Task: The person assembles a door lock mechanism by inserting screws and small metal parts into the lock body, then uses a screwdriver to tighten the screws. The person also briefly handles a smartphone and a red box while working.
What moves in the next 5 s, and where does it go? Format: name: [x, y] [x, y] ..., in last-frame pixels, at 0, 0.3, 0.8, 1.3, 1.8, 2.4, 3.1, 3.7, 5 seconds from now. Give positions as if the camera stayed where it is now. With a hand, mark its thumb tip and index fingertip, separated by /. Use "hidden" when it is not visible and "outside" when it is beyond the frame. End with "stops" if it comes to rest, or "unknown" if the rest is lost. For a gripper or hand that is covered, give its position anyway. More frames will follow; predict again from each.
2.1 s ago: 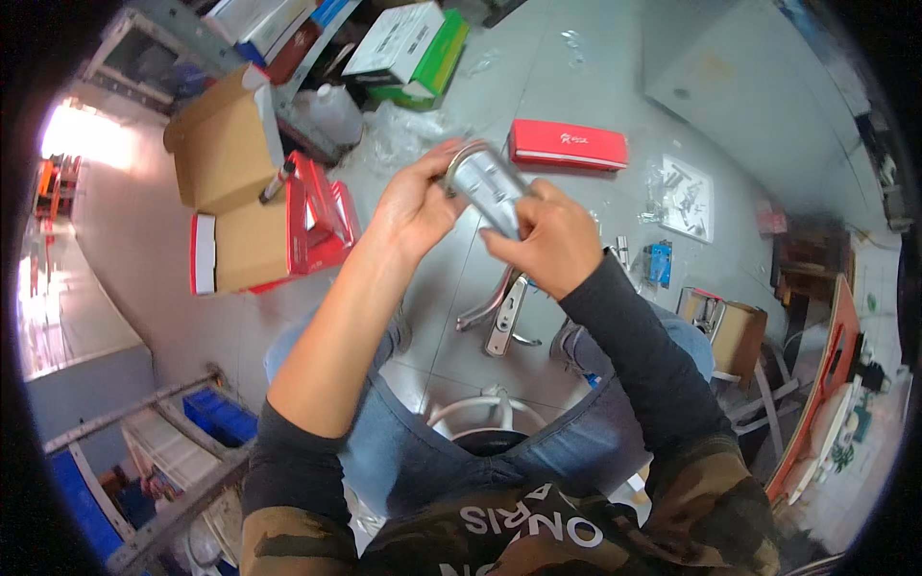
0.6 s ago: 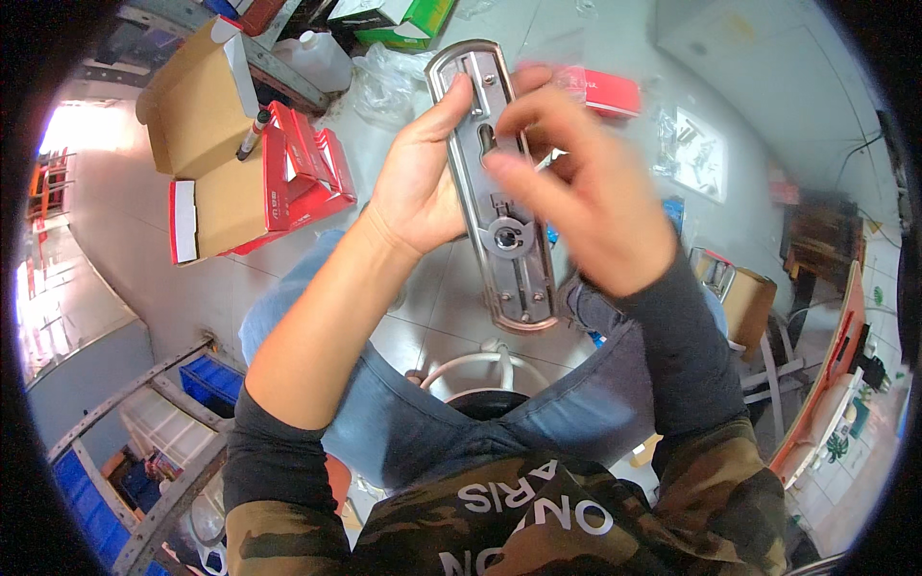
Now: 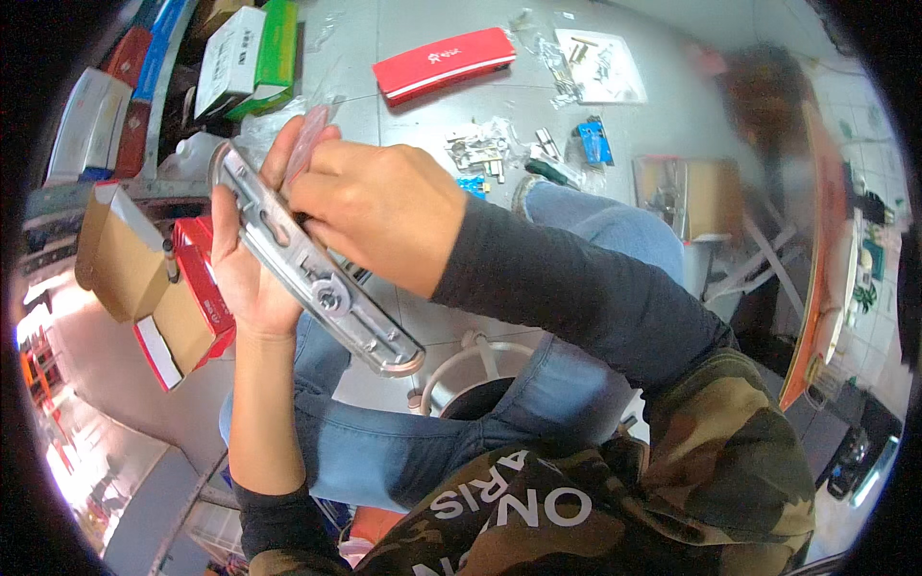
silver door handle plate with lever: [310, 266] [315, 268] [318, 272] [320, 261] [353, 247] [334, 252] [339, 234] [291, 270] [343, 249]
small clear zip bag: [310, 137] [310, 146] [307, 183] [319, 165] [386, 134] [318, 135] [322, 140] [265, 185] hidden
metal screw post: hidden hidden [315, 219] [342, 203] [375, 184] [351, 179] [320, 172] [315, 201] [310, 181]
left hand: [208, 184]/[301, 125] [224, 180]/[305, 126] [241, 196]/[302, 157] [251, 189]/[309, 156] [272, 171]/[364, 118] [263, 192]/[324, 135] [234, 168]/[328, 139] [187, 197]/[302, 138] [253, 168]/[332, 138]
right hand: [321, 225]/[313, 207] [336, 195]/[333, 177] [566, 148]/[569, 147] [560, 150]/[565, 152] [579, 146]/[566, 137] [342, 208]/[326, 180] [340, 171]/[320, 154] [339, 185]/[302, 186] [328, 181]/[317, 166]

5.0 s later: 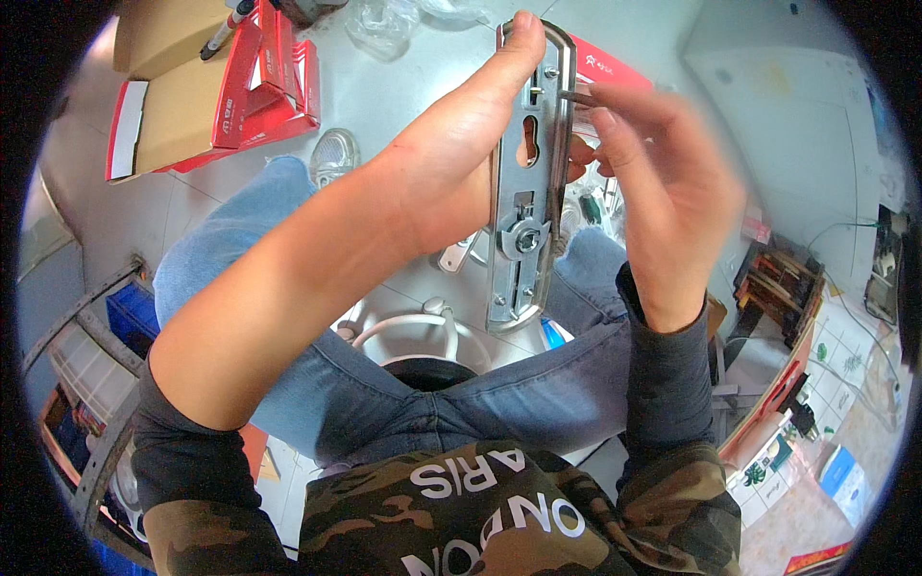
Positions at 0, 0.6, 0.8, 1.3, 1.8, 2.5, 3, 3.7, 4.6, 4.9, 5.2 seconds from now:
silver door handle plate with lever: [527, 180] [531, 191] [534, 194] [529, 194] [540, 210] [525, 172] [524, 166] [514, 140] [474, 87] stops
small clear zip bag: hidden hidden hidden hidden hidden [606, 101] [595, 94] [579, 61] hidden hidden hidden
metal screw post: [579, 98] [563, 104] [562, 109] [569, 109] [568, 113] [532, 68] [534, 54] hidden hidden hidden hidden
metal screw post: hidden hidden hidden hidden hidden [573, 188] [562, 186] [599, 189] [561, 209] [550, 213] [541, 208]
left hand: [520, 17]/[623, 89] [542, 36]/[588, 108] [548, 44]/[587, 114] [542, 23]/[598, 104] [554, 55]/[600, 131] [479, 8]/[598, 77] [471, 6]/[584, 71] outside/[579, 36] outside outside outside
right hand: [600, 120]/[606, 99] [585, 118]/[600, 106] [591, 113]/[605, 111] [587, 124]/[608, 101] [583, 126]/[608, 96] [602, 216]/[602, 171] [577, 217]/[572, 165] [612, 211]/[630, 131] [593, 229]/[597, 211] [584, 229]/[578, 210] [564, 226]/[576, 211]

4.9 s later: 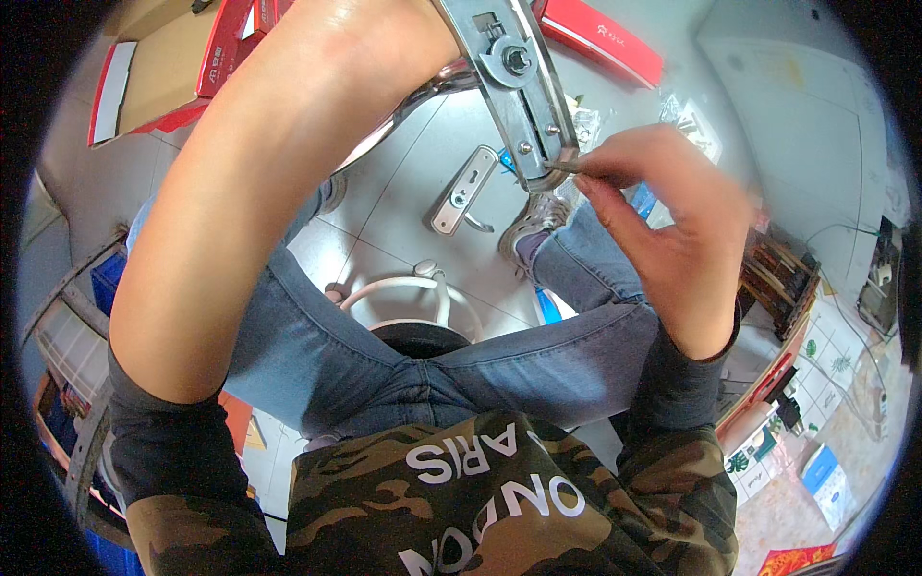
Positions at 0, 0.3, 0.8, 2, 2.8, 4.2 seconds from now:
silver door handle plate with lever: [494, 32] [495, 29] [494, 32] [496, 37] [521, 43] [540, 149]
metal screw post: [569, 167] [560, 160] [554, 163] [567, 167] [584, 150] hidden
right hand: [604, 188]/[601, 165] [583, 182]/[599, 166] [574, 174]/[610, 175] [559, 186]/[576, 156] [588, 135]/[606, 137] [594, 95]/[613, 102]

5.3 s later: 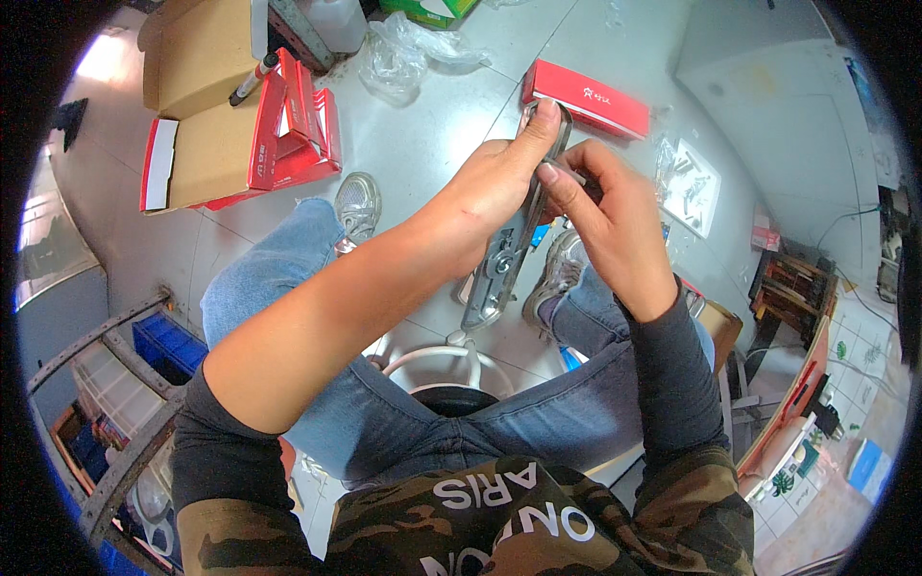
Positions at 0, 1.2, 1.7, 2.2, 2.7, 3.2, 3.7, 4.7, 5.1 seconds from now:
silver door handle plate with lever: [511, 238] [543, 230] [573, 149] [585, 151] [479, 207] [506, 218] [647, 194] [544, 169] [487, 146]
small clear zip bag: hidden hidden [550, 106] hidden hidden hidden hidden [457, 29] [410, 60]
metal screw post: [566, 170] [591, 146] [582, 146] [580, 142] [594, 145] [610, 149] [627, 154] hidden hidden
left hand: [546, 107]/[564, 177] [564, 136]/[566, 161] [558, 135]/[550, 149] [563, 137]/[557, 141] [566, 149]/[552, 138] [564, 125]/[547, 115] [535, 109]/[541, 104] [419, 20]/[422, 5] [401, 63]/[395, 46]
right hand: [552, 177]/[562, 176] [587, 156]/[596, 143] [577, 155]/[580, 163] [582, 150]/[585, 172] [593, 170]/[606, 171] [604, 134]/[591, 172] [654, 132]/[621, 152] [526, 187]/[522, 202] [478, 164]/[482, 178]

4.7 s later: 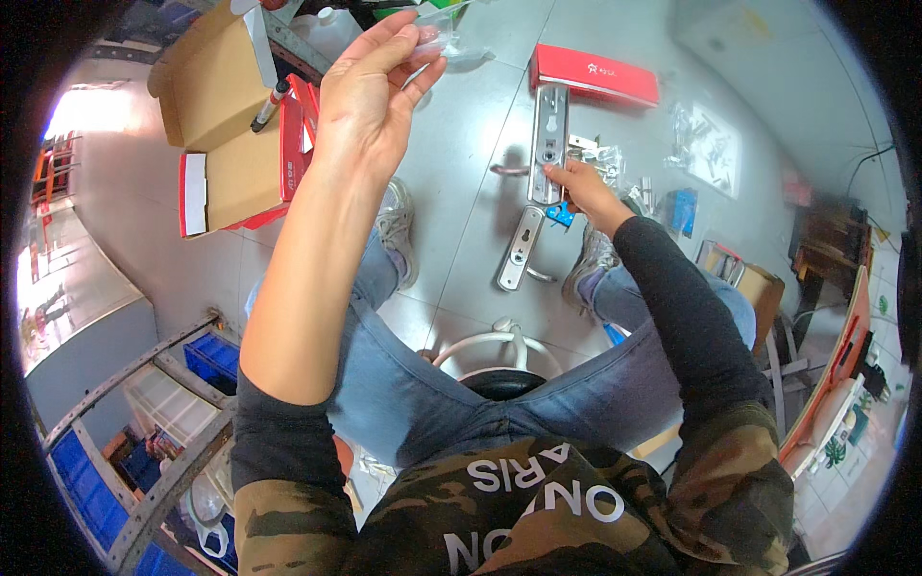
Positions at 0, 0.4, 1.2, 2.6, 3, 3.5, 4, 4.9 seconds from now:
silver door handle plate with lever: [549, 144] [500, 134] [533, 149] stops
small clear zip bag: [439, 32] [405, 67] [463, 115] [552, 156] [553, 172] [538, 145] [569, 192] [540, 164]
metal screw post: hidden hidden hidden hidden hidden [585, 175] [577, 172] [537, 170]
left hand: [402, 31]/[404, 17] [396, 71]/[389, 56] [472, 101]/[468, 78] [551, 179]/[538, 175] [538, 169]/[537, 157] [524, 138]/[527, 127] [574, 170]/[574, 165] [543, 143]/[544, 137]
right hand: [545, 167]/[544, 183] [499, 153]/[505, 166] [519, 119]/[517, 131] [563, 162]/[567, 164] [572, 183]/[569, 181] [593, 154]/[568, 149] [585, 145]/[578, 134] [597, 144]/[574, 139]

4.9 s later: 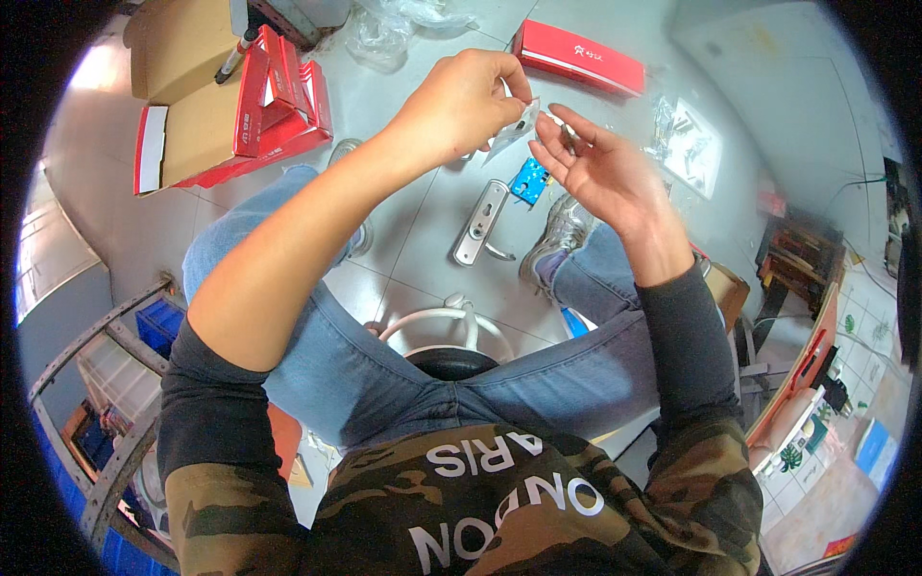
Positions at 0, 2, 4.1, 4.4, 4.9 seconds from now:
small clear zip bag: [511, 130] [471, 100] [437, 129] [453, 127] [541, 101]
metal screw post: [507, 135] hidden hidden hidden [539, 114]
clear bag of small screws: hidden hidden [648, 213] [649, 210] [672, 95]
left hand: [518, 107]/[519, 103] [478, 85]/[475, 80] [439, 107]/[437, 102] [450, 109]/[447, 103] [540, 54]/[545, 69]
right hand: [576, 117]/[551, 111] [813, 148]/[808, 138] [643, 220]/[651, 225] [644, 211]/[651, 213] [728, 135]/[718, 131]

